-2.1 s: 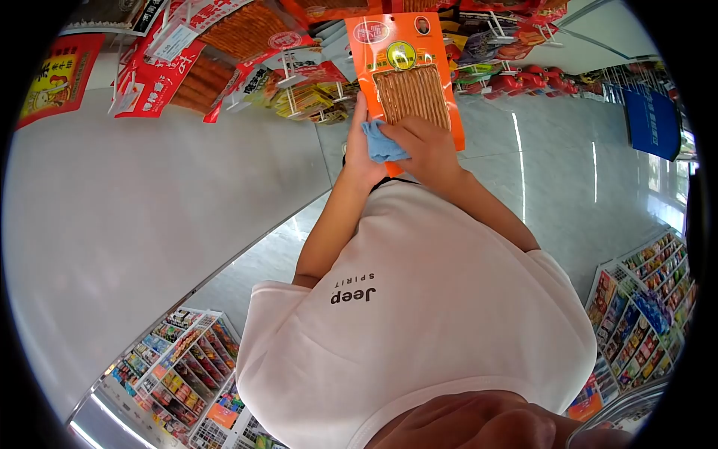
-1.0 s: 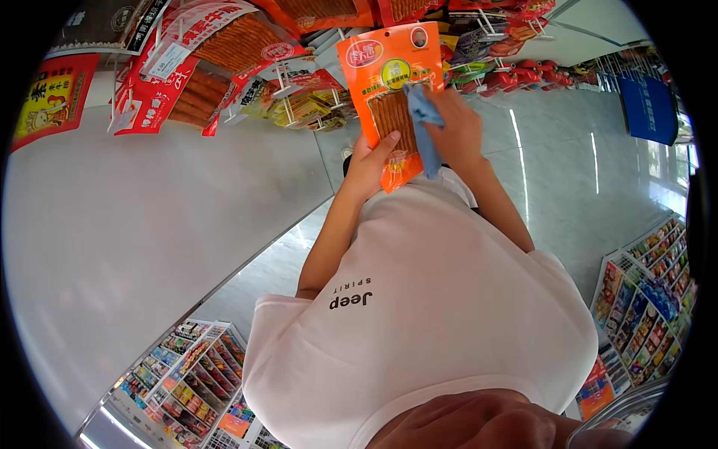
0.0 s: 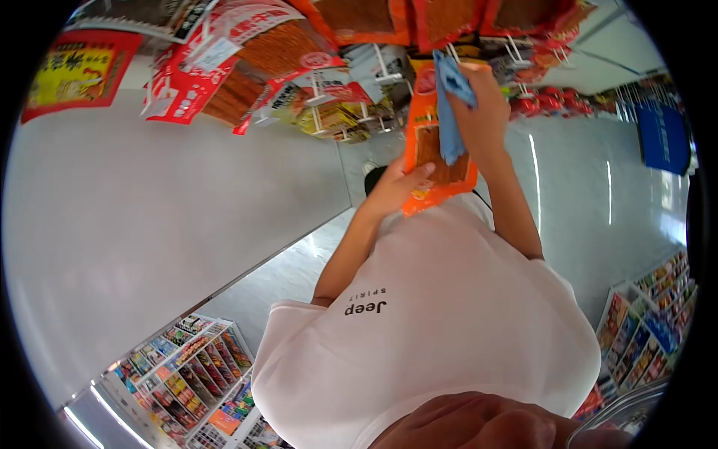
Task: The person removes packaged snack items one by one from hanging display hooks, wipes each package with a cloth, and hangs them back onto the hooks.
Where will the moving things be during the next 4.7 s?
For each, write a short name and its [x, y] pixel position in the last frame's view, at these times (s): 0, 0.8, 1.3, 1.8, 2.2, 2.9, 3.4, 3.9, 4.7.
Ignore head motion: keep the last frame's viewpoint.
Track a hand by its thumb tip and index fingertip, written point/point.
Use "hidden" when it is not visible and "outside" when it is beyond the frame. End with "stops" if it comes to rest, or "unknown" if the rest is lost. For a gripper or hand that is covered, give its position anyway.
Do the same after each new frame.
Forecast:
orange snack packet: [438, 137] [443, 129] [411, 110] [422, 117] [376, 74] [360, 47] [382, 96] [377, 87] [355, 63]
blue cloth: [451, 101] [407, 149] [436, 153] [466, 155] [470, 136] [481, 140] [467, 134] [404, 129] [478, 128]
left hand: [430, 166]/[433, 155] [392, 147]/[419, 136] [385, 138]/[405, 122] [418, 136]/[377, 91] [377, 98]/[322, 63] [366, 75]/[309, 48] [361, 113]/[372, 69] [353, 98]/[367, 76] [330, 56]/[329, 47]
right hand: [445, 93]/[454, 64] [414, 160]/[406, 137] [436, 146]/[438, 128] [450, 132]/[438, 131] [467, 113]/[458, 109] [479, 119]/[469, 114] [459, 114]/[452, 107] [415, 130]/[406, 114] [478, 124]/[477, 104]

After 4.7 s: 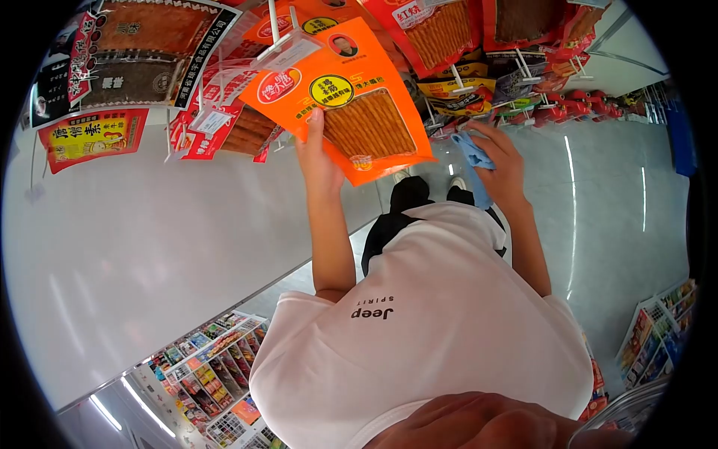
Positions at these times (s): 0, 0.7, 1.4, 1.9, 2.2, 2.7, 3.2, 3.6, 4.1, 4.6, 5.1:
orange snack packet: [346, 107] [358, 94] [353, 51] [337, 45] [334, 51] stops
blue cloth: [476, 163] [482, 176] [463, 245] [496, 241] [540, 230] [572, 218] [560, 217] [550, 206] [547, 197] [558, 181] [523, 185]
red snack packet: [433, 31] [433, 31] [433, 31] [433, 31] [433, 31] [433, 31] [445, 28] [448, 50] [465, 124] [447, 136] [467, 160]
left hand: [315, 109]/[317, 96] [312, 94]/[326, 81] [308, 97]/[313, 82] [348, 51]/[302, 37] [401, 44]/[356, 26] [428, 25]/[373, 23] [428, 52]/[397, 55] [447, 80]/[436, 65] [440, 144]/[448, 126] [439, 164]/[450, 145] [455, 187]/[464, 165]
right hand: [476, 158]/[473, 137] [483, 169]/[481, 145] [467, 235]/[472, 220] [500, 228]/[504, 213] [542, 218]/[545, 202] [573, 207]/[573, 191] [558, 206]/[558, 189] [551, 195]/[552, 178] [549, 173]/[554, 170] [570, 151]/[572, 139] [523, 176]/[529, 151]

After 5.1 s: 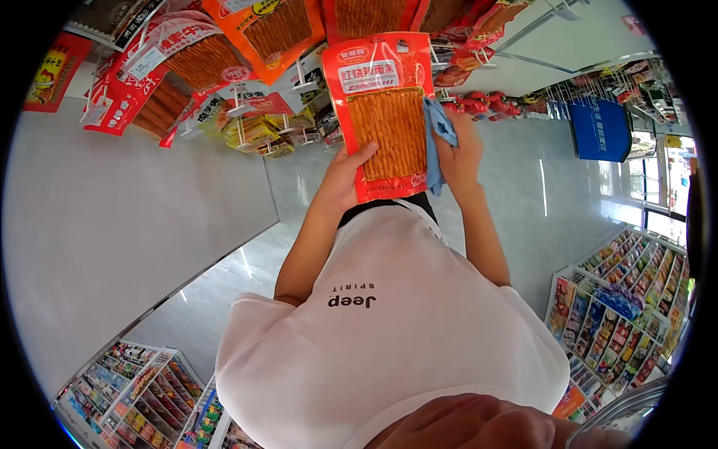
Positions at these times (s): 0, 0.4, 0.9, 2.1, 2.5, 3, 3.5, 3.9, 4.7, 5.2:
blue cloth: [438, 137] [431, 144] [473, 111] [448, 115] [395, 132] [391, 182] [396, 188] [431, 198] [411, 176] [443, 169]
red snack packet: [384, 118] [391, 121] [407, 125] [431, 127] [408, 122] [407, 124] [390, 122] [382, 118] [395, 125] [394, 124]
left hand: [373, 143]/[378, 128] [381, 150]/[385, 130] [389, 160]/[392, 135] [411, 162]/[411, 127] [369, 114]/[411, 111] [374, 120]/[405, 114] [359, 114]/[388, 106] [350, 112]/[382, 102] [387, 137]/[390, 122] [392, 148]/[396, 131]
right hand: [436, 131]/[442, 107] [431, 142]/[436, 116] [472, 106]/[484, 81] [441, 116]/[452, 84] [401, 141]/[397, 116] [402, 189]/[393, 173] [404, 193]/[395, 174] [431, 193]/[428, 173] [413, 173]/[420, 151] [445, 159]/[454, 143]

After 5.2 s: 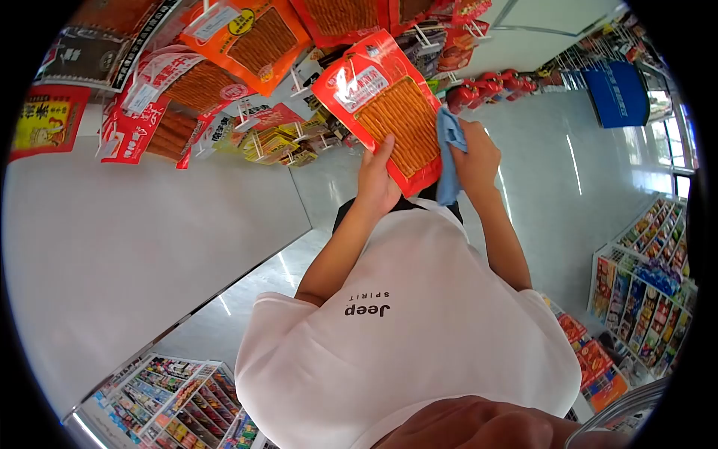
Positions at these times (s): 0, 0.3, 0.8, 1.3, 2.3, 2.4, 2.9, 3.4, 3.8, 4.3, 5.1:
blue cloth: [450, 152] [486, 141] [442, 152] [427, 151] [395, 148] [398, 142] [396, 143] [434, 110] [439, 118] [446, 105] [425, 98]
red snack packet: [388, 112] [385, 115] [408, 111] [422, 129] [415, 118] [416, 116] [413, 115] [405, 129] [401, 127] [408, 124] [434, 133]
left hand: [389, 137]/[392, 119] [385, 139]/[386, 125] [386, 149]/[410, 127] [406, 143]/[395, 112] [371, 120]/[405, 116] [372, 117]/[405, 113] [373, 119]/[405, 114] [399, 136]/[402, 122] [391, 140]/[394, 123] [397, 144]/[401, 123] [418, 147]/[423, 125]
right hand: [450, 141]/[455, 121] [490, 128]/[498, 121] [444, 123]/[445, 115] [432, 130]/[412, 130] [402, 137]/[394, 112] [404, 131]/[399, 107] [400, 135]/[395, 110] [435, 93]/[438, 71] [436, 109]/[441, 81] [443, 91]/[442, 62] [419, 84]/[419, 50]

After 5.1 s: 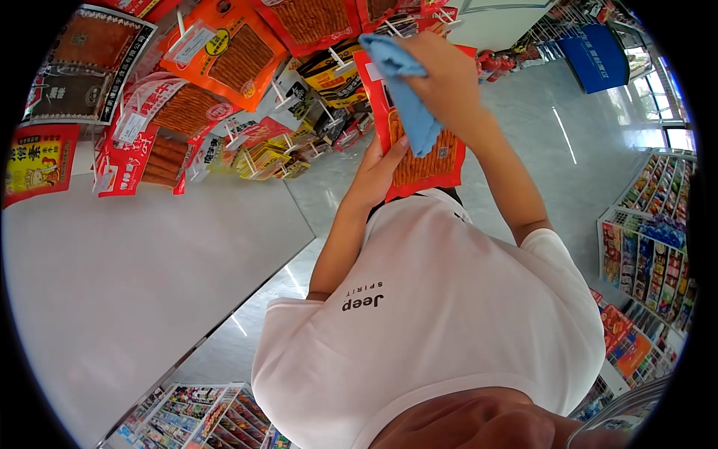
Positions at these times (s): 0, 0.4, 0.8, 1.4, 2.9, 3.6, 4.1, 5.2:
blue cloth: [404, 88] [401, 108] [383, 157] [418, 154] [445, 164] [479, 133] [476, 137] [476, 87]
red snack packet: [418, 121] [401, 107] [391, 93] [386, 91] [390, 101] [330, 28] [331, 24] [302, 19]
left hand: [405, 137]/[407, 116] [371, 112]/[392, 99] [348, 101]/[377, 85] [390, 115]/[384, 97] [368, 127]/[336, 97] [315, 58]/[294, 44] [317, 50]/[297, 39] [303, 36]/[284, 37]
right hand: [396, 75]/[390, 43] [399, 96]/[392, 69] [388, 169]/[383, 145] [420, 136]/[416, 116] [403, 108]/[387, 105] [479, 104]/[470, 103] [477, 110]/[468, 110] [472, 63]/[463, 70]

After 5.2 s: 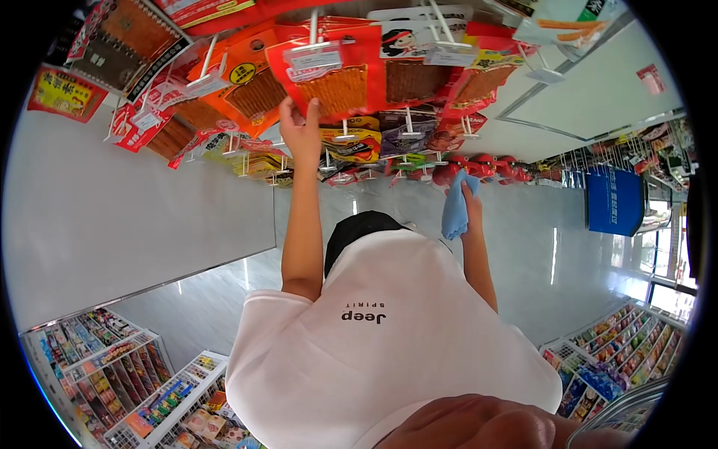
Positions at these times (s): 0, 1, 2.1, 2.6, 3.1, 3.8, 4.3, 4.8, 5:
blue cloth: [458, 204] [477, 212] [484, 211] [518, 202] [478, 217] [491, 207] [476, 217] [459, 224] [456, 227]
red snack packet: [331, 76] [317, 75] stops
red and white snack packet with cartoon girl: [415, 67] [419, 71] [459, 159] [461, 185] [472, 182] [478, 186] stops
left hand: [317, 100]/[302, 92] [402, 94]/[382, 89] [409, 182]/[395, 150] [432, 204]/[436, 189] [457, 212]/[453, 191] [456, 212]/[451, 188] [454, 198]/[457, 185] [440, 194]/[459, 189] [438, 197]/[459, 194]
right hand: [466, 182]/[457, 182] [486, 191]/[476, 189] [491, 191]/[479, 189] [529, 179]/[520, 177] [473, 209]/[486, 197] [490, 199]/[503, 178] [474, 216]/[484, 198] [462, 221]/[465, 206] [455, 223]/[461, 207]

